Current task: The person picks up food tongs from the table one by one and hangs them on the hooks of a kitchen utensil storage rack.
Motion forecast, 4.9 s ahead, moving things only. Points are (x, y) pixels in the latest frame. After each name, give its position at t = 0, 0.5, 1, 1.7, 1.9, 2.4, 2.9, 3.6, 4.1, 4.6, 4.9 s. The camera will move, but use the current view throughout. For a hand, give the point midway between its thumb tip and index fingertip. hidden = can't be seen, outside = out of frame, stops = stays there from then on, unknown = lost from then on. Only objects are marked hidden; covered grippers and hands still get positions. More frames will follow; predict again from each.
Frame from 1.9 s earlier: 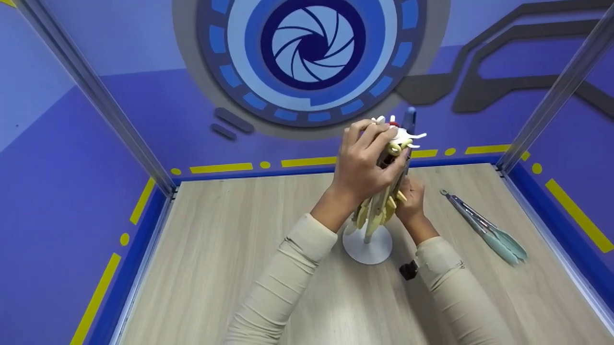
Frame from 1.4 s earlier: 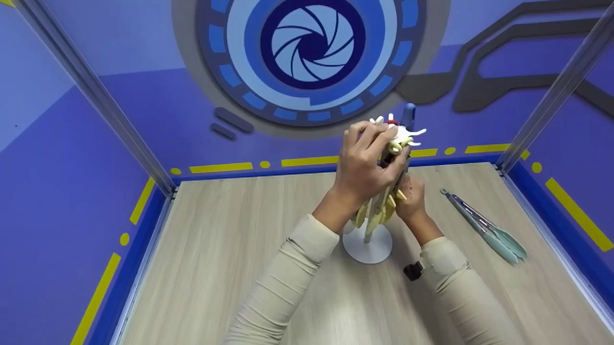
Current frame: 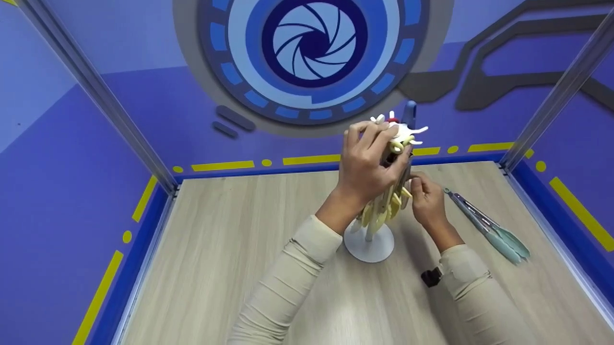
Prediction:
metal tongs with teal tips: (488, 226) (488, 226) (487, 226) (488, 226) (487, 225) (487, 225) (486, 225) (482, 216) (457, 196) (447, 178) (444, 173)
right hand: (411, 180) (448, 185) (472, 206) (474, 214) (473, 214) (474, 215) (472, 215) (470, 209) (449, 187) (444, 171) (442, 167)

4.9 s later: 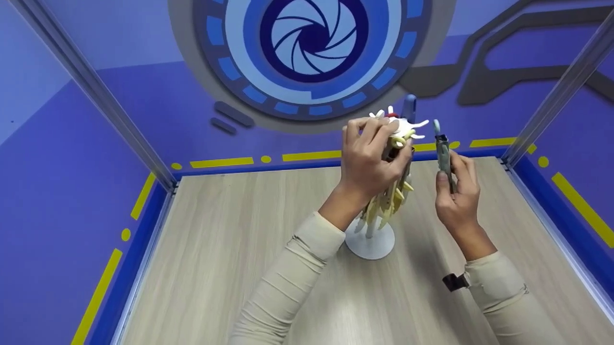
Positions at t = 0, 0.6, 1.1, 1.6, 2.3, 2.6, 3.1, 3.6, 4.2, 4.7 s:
metal tongs with teal tips: (447, 172) (446, 167) (444, 167) (441, 170) (429, 171) (426, 172) (419, 173) (417, 173) (415, 172) (412, 171)
right hand: (444, 164) (444, 160) (441, 161) (436, 163) (427, 167) (424, 168) (421, 169) (418, 167) (413, 167) (411, 167)

